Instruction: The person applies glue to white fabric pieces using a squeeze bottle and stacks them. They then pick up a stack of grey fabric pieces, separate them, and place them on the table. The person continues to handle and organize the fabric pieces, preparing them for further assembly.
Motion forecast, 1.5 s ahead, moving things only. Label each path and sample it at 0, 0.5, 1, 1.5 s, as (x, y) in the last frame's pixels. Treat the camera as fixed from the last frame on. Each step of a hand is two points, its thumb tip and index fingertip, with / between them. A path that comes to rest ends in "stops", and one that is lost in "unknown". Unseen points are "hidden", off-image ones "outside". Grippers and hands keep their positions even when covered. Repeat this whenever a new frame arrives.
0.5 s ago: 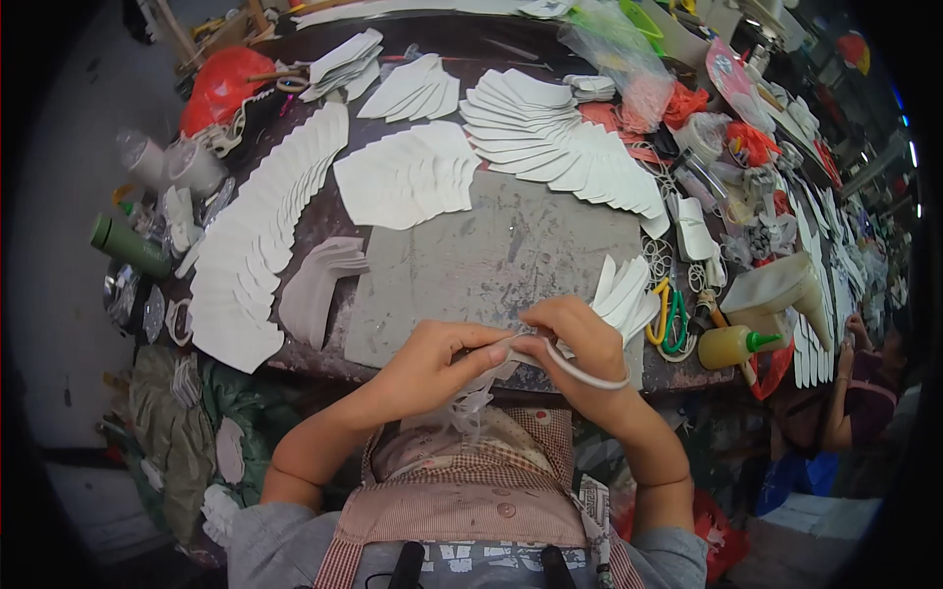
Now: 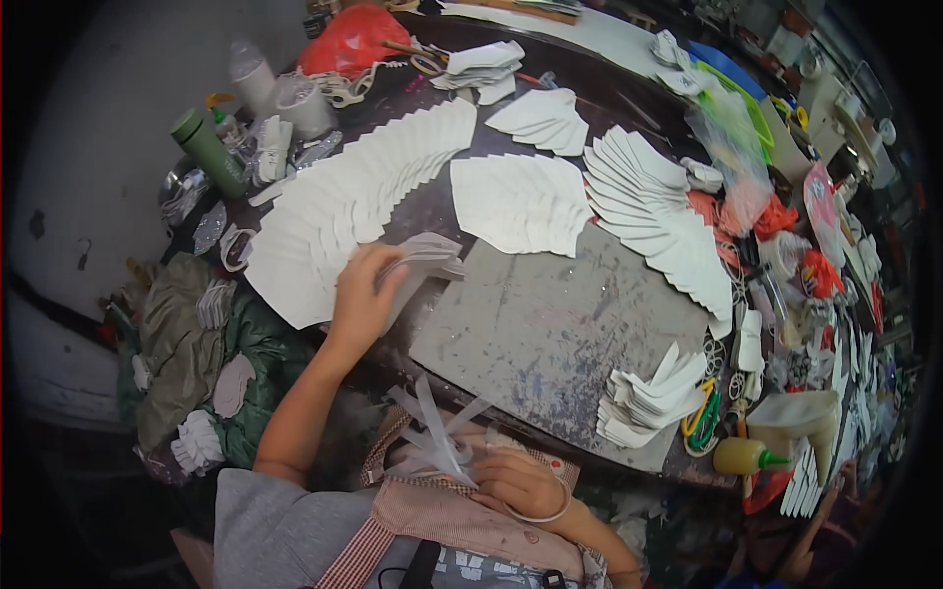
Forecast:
stack of grey fabric pieces: (414, 269) (429, 272) (420, 254) (645, 277)
bunch of translucent strips: (439, 440) (445, 442) (456, 440) (491, 444)
left hand: (404, 276)/(397, 243) (428, 306)/(407, 232) (409, 281)/(393, 212) (610, 295)/(649, 234)
right hand: (477, 497)/(485, 486) (477, 489)/(487, 481) (486, 485)/(498, 479) (520, 480)/(532, 474)

